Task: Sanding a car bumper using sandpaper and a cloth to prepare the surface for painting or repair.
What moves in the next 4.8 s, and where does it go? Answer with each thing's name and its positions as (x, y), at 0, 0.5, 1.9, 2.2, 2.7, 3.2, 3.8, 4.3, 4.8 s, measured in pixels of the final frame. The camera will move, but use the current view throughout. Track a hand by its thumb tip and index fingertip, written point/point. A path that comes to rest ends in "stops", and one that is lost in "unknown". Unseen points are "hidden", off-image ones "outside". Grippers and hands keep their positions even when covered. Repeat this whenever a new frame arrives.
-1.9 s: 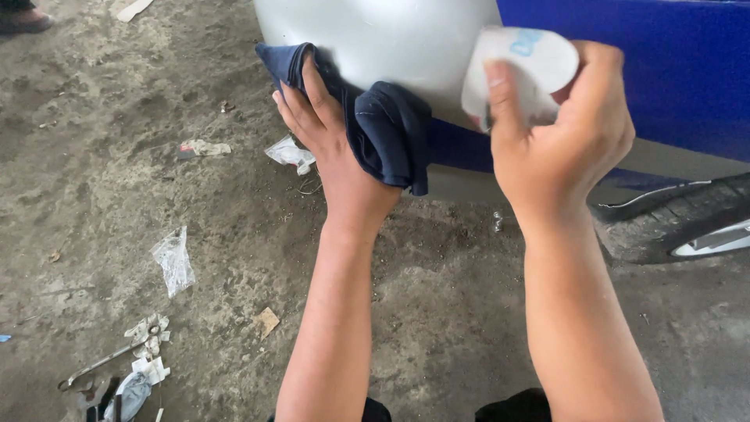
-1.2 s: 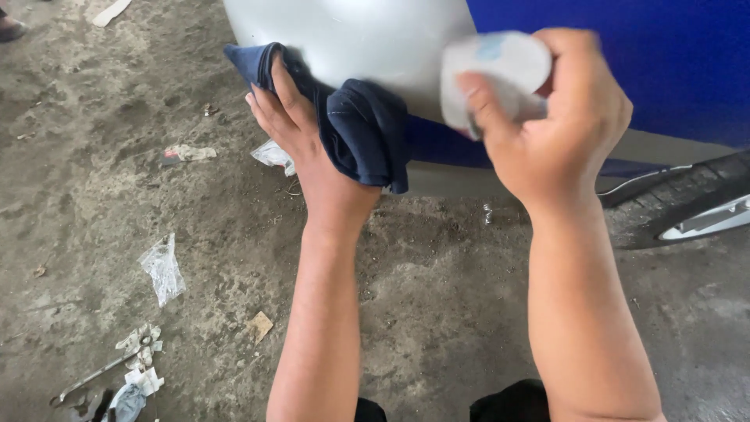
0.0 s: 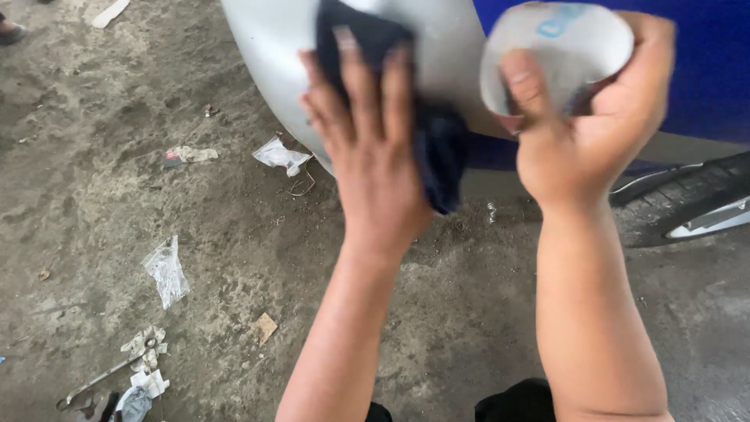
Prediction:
dark blue cloth: (410, 100) (339, 113) (377, 124) (376, 128) (445, 101) (379, 125) (382, 128) (374, 141) (405, 96)
white-backed maroon sandpaper disc: (553, 61) (561, 57) (542, 69) (543, 66) (635, 63) (570, 57) (547, 63) (491, 113) (587, 60)
left hand: (438, 115)/(400, 46) (347, 112)/(292, 62) (403, 131)/(365, 82) (391, 132)/(364, 87) (463, 132)/(486, 63) (391, 117)/(320, 58) (396, 124)/(328, 56) (454, 139)/(322, 69) (428, 112)/(442, 56)
right hand: (515, 57)/(592, 30) (527, 53)/(596, 45) (504, 58)/(566, 27) (514, 45)/(582, 43) (610, 58)/(597, 39) (534, 51)/(601, 37) (518, 51)/(589, 44) (479, 120)/(507, 92) (553, 53)/(627, 3)

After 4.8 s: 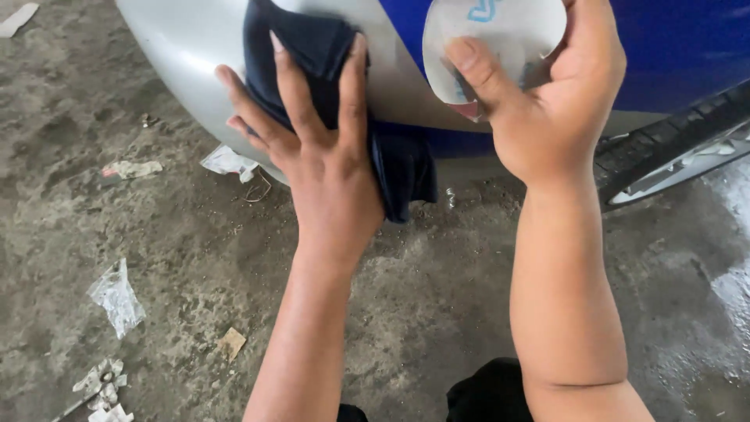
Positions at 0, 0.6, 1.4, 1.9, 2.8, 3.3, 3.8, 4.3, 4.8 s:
dark blue cloth: (328, 94) (335, 92) (342, 108) (285, 129) (289, 131) (306, 128) (331, 145) (382, 117) (289, 163)
white-backed maroon sandpaper disc: (495, 45) (488, 42) (579, 17) (413, 61) (404, 72) (399, 80) (409, 76) (467, 45) (403, 39)
left hand: (357, 108)/(358, 49) (356, 117)/(370, 47) (351, 91)/(308, 28) (263, 105)/(218, 52) (307, 108)/(223, 49) (302, 114)/(221, 30) (305, 131)/(240, 50) (399, 139)/(407, 98) (294, 146)/(211, 120)
right hand: (461, 39)/outside (473, 16)/(514, 28) (560, 8)/outside (362, 62)/(470, 40) (363, 61)/(453, 57) (367, 74)/(452, 60) (390, 72)/(452, 44) (413, 31)/outside (371, 65)/(433, 1)

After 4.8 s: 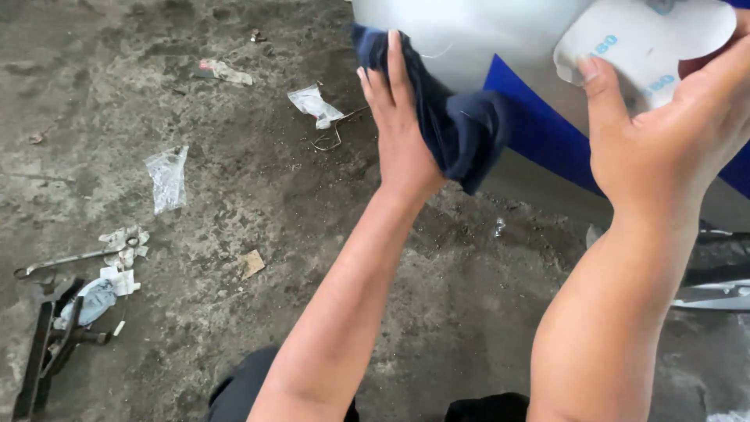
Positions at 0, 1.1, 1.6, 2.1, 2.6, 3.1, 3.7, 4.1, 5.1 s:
dark blue cloth: (448, 117) (425, 113) (424, 114) (463, 124) (442, 131) (431, 106) (441, 124) (441, 126) (450, 134)
white-backed maroon sandpaper disc: (645, 49) (448, 74) (425, 79) (542, 53) (505, 60) (418, 76) (477, 56) (437, 77) (485, 75)
left hand: (458, 105)/(410, 49) (449, 105)/(378, 60) (441, 96)/(380, 60) (474, 104)/(435, 49) (466, 116)/(393, 73) (454, 113)/(401, 74) (453, 113)/(396, 74) (455, 114)/(396, 75) (458, 109)/(396, 66)
right hand: (587, 62)/(709, 26) (434, 72)/(475, 63) (413, 77)/(451, 67) (504, 46)/(564, 33) (471, 51)/(536, 42) (413, 70)/(441, 71) (453, 56)/(489, 53) (429, 75)/(456, 67) (459, 84)/(508, 73)

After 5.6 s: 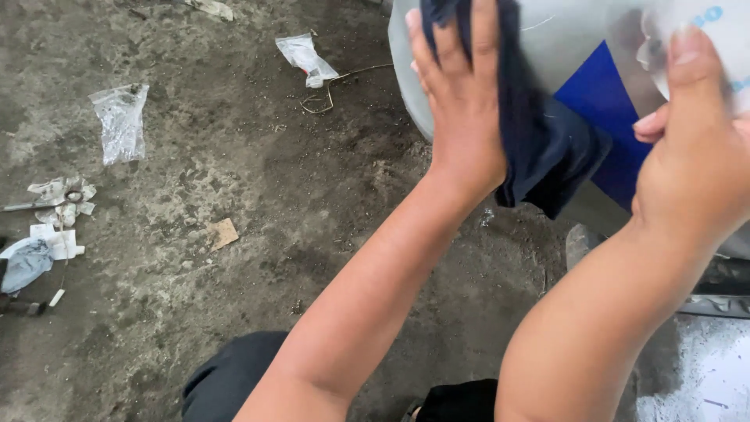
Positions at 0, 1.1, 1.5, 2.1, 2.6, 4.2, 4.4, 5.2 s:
dark blue cloth: (530, 117) (507, 94) (504, 80) (505, 75) (509, 72) (558, 84) (517, 87) (506, 72)
white-backed maroon sandpaper disc: (709, 47) (649, 45) (568, 46) (562, 48) (583, 44) (726, 90) (622, 53) (578, 50)
left hand: (511, 74)/outside (555, 99)/(453, 36) (552, 90)/(456, 37) (544, 81)/(460, 37) (570, 94)/(463, 37) (578, 96)/(549, 25) (553, 100)/(468, 54) (569, 98)/(469, 53)
right hand: (689, 40)/(657, 77) (625, 13)/(677, 42) (560, 26)/(616, 50) (550, 30)/(596, 44) (578, 17)/(621, 44) (741, 77)/(699, 115) (615, 37)/(669, 41) (568, 19)/(594, 50)

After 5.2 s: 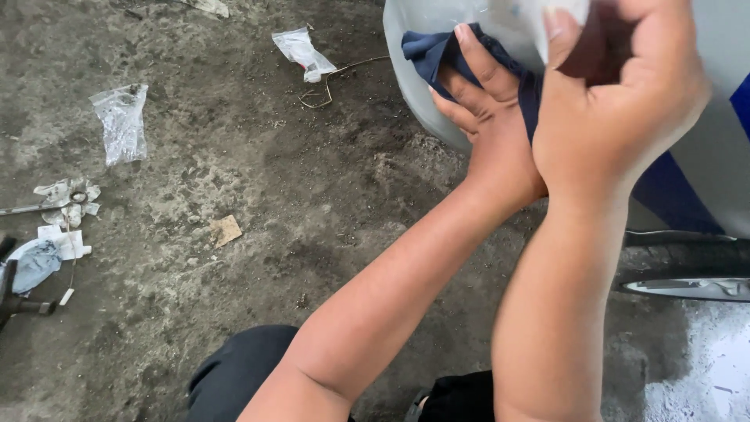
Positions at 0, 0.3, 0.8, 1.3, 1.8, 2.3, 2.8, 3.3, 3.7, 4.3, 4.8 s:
dark blue cloth: (498, 56) (449, 54) (453, 51) (491, 52) (577, 60) (507, 69) (506, 65) (492, 56) (507, 65) (507, 66) (500, 63)
white-backed maroon sandpaper disc: (568, 28) (514, 35) (527, 31) (560, 32) (709, 60) (614, 38) (611, 37) (551, 38) (635, 41) (612, 41) (584, 42)
left hand: (564, 80)/(460, 37) (549, 82)/(475, 34) (552, 76)/(466, 34) (547, 73)/(459, 36) (607, 98)/(606, 23) (544, 84)/(464, 41) (550, 82)/(462, 40) (548, 80)/(463, 37) (560, 79)/(459, 35) (554, 72)/(456, 33) (535, 75)/(453, 35)
right hand: outside/(585, 28) (536, 9)/(559, 40) (553, 5)/(579, 31) outside/(588, 24) (718, 47)/(740, 62) (584, 10)/(604, 28) (600, 4)/(617, 29) outside/(572, 31) outside/(637, 23) (597, 6)/(616, 27) (595, 18)/(607, 37)

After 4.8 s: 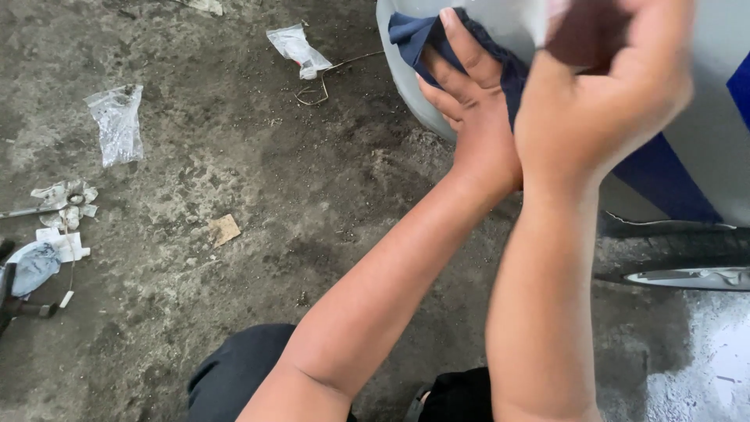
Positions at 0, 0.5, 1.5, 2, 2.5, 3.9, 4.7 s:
dark blue cloth: (492, 53) (572, 58) (497, 54) (437, 47) (494, 54) (500, 70) (498, 63)
white-backed maroon sandpaper disc: (574, 26) (703, 45) (589, 29) (514, 33) (593, 35) (621, 40) (640, 42)
left hand: (529, 64)/(444, 25) (577, 77)/(550, 6) (541, 75)/(449, 36) (536, 65)/(451, 30) (531, 62)/(446, 32) (533, 83)/(492, 38) (536, 75)/(466, 26)
right hand: (585, 1)/(598, 20) (719, 23)/outside outside/(610, 2) outside/(569, 29) outside/(595, 17) (608, 32)/(625, 11) (614, 48)/(685, 3)

